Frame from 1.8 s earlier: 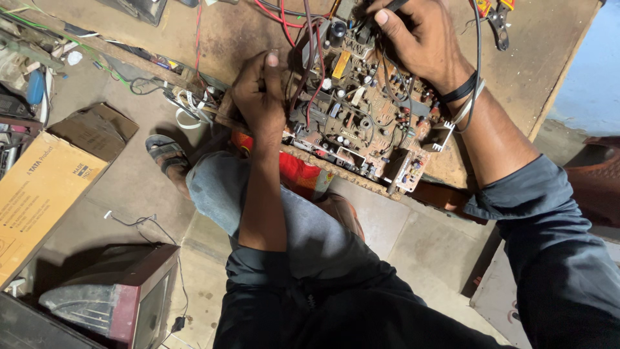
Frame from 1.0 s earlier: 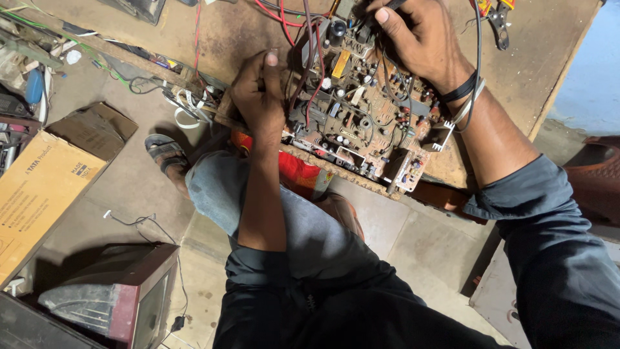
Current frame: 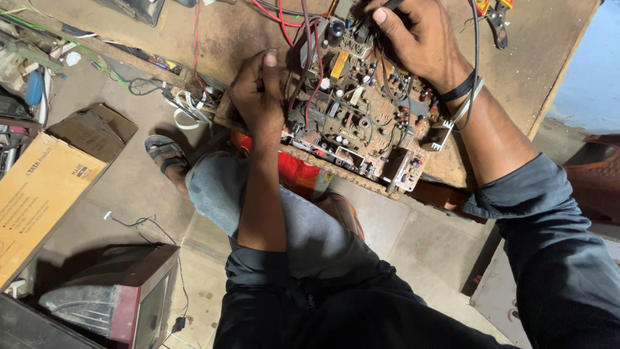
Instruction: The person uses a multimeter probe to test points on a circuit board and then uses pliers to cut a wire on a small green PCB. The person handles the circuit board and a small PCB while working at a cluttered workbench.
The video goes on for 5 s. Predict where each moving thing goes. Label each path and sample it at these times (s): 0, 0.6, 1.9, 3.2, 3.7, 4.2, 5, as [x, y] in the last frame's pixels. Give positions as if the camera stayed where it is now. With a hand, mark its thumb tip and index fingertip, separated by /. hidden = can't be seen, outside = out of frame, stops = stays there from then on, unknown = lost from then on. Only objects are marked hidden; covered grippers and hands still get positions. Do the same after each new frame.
black multimeter probe: [387, 8] outside outside outside hidden hidden outside
left hand: [270, 57]/[274, 51] [275, 56]/[283, 63] [262, 39]/[273, 42] [274, 39]/[276, 38] [265, 30]/[269, 26] [244, 43]/[249, 39] [244, 42]/[249, 38]
right hand: [379, 15]/[374, 12] [394, 11]/[386, 10] [399, 16]/[392, 8] [399, 6]/outside [381, 4]/outside [354, 6]/[356, 2] [349, 4]/outside

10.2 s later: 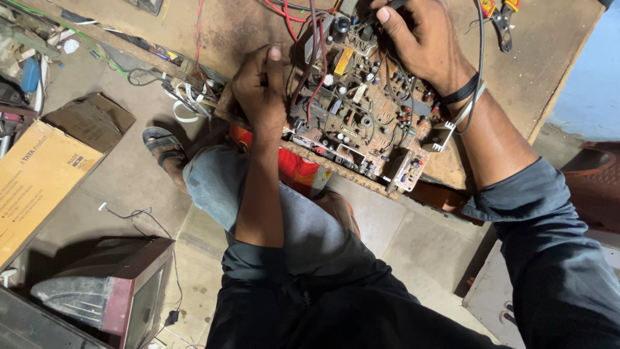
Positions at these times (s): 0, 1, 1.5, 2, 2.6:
right hand: [384, 14]/[381, 8] [385, 15]/[382, 9] [383, 15]/[379, 8] outside/[411, 4] [401, 5]/[404, 1]

